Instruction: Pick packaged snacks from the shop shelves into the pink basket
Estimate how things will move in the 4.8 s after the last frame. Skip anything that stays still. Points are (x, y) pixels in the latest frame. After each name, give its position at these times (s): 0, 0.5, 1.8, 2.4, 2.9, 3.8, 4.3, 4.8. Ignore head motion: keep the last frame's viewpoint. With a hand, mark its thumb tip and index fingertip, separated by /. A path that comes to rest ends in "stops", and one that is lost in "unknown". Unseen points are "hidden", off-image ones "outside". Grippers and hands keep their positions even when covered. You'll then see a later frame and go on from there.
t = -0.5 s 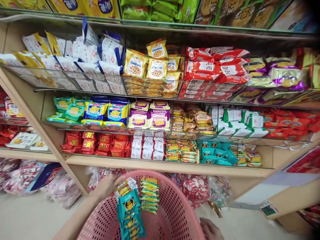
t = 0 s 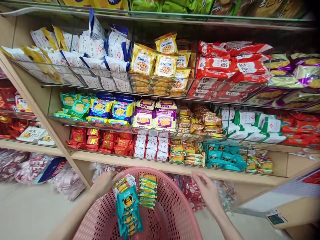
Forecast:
pink plastic basket: (140, 212) (142, 207) (142, 206) (142, 206) (139, 205) (138, 207) (139, 210) (139, 215)
left hand: (122, 172)/(115, 185) (126, 169)/(119, 179) (124, 169)/(118, 179) (125, 168)/(118, 179) (122, 169)/(116, 180) (122, 169)/(115, 180) (123, 169)/(117, 180) (124, 168)/(118, 180)
right hand: (193, 175)/(191, 173) (172, 144)/(171, 145) (170, 143)/(171, 147) (157, 144)/(156, 145) (145, 137)/(145, 142) (148, 138)/(147, 138) (157, 154)/(158, 154) unknown

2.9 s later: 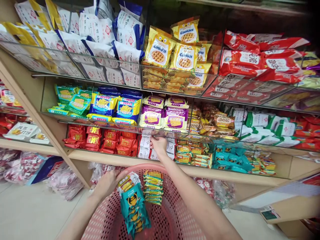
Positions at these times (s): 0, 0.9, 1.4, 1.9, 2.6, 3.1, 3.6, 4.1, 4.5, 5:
pink plastic basket: (146, 209) (145, 211) (145, 215) (146, 220) (147, 220) (146, 221) (145, 223) (147, 217) (148, 211) (148, 206)
white snack packet with red ends: hidden hidden hidden hidden (164, 215) (162, 219) (159, 223) (158, 220) stops
right hand: (150, 137)/(150, 141) (154, 138)/(154, 138) (166, 156)/(167, 156) unknown

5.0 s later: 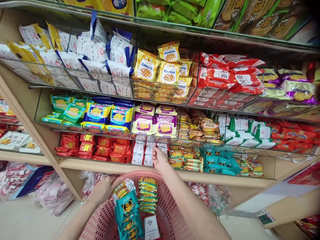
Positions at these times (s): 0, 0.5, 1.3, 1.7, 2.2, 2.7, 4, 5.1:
pink plastic basket: (141, 213) (141, 214) (141, 215) (141, 216) (141, 216) (141, 217) (141, 220) (140, 223)
white snack packet with red ends: hidden hidden (161, 149) (159, 150) (160, 151) (160, 151) (160, 186) (152, 226)
right hand: (154, 147)/(154, 148) (155, 147)/(156, 146) (153, 148)/(155, 149) (152, 151)/(153, 152) (156, 150)/(156, 156) (161, 152)/(165, 148) (157, 186)/(158, 180) (150, 224)/(156, 226)

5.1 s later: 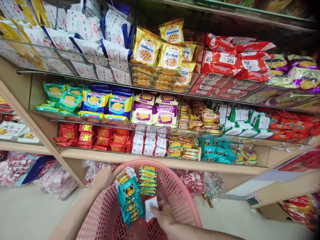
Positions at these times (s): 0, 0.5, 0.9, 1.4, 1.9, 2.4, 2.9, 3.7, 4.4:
white snack packet with red ends: hidden hidden hidden hidden hidden hidden hidden (162, 174) (151, 203)
right hand: (150, 206)/(155, 208) (149, 205)/(152, 204) (153, 196)/(154, 196) (154, 139)/(157, 134) (153, 136)/(157, 134) (151, 134)/(155, 134) (155, 133)/(156, 134) (170, 175)/(171, 175) (159, 202)/(162, 203)

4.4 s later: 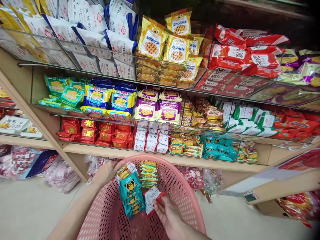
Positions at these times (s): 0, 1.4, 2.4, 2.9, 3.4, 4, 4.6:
pink plastic basket: hidden (142, 204) (144, 198) (143, 197) (143, 197) (144, 200) (144, 203)
right hand: (161, 196)/(164, 197) (152, 207)/(153, 206) (154, 145)/(154, 144) (147, 137)/(146, 138) (147, 136)/(144, 139) (150, 134)/(148, 135) (158, 179)/(161, 183)

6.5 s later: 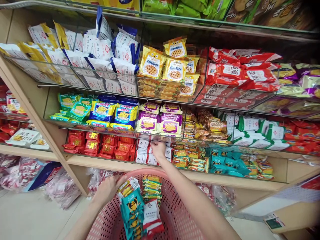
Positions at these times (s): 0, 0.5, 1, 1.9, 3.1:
pink plastic basket: (147, 212) (146, 213) (146, 214) (147, 225) (147, 225)
white snack packet with red ends: hidden hidden hidden (153, 177) (151, 207)
right hand: (151, 142)/(150, 145) (148, 140)/(151, 143) (146, 141)/(148, 144) (161, 172)/(164, 181) (158, 211)/(159, 218)

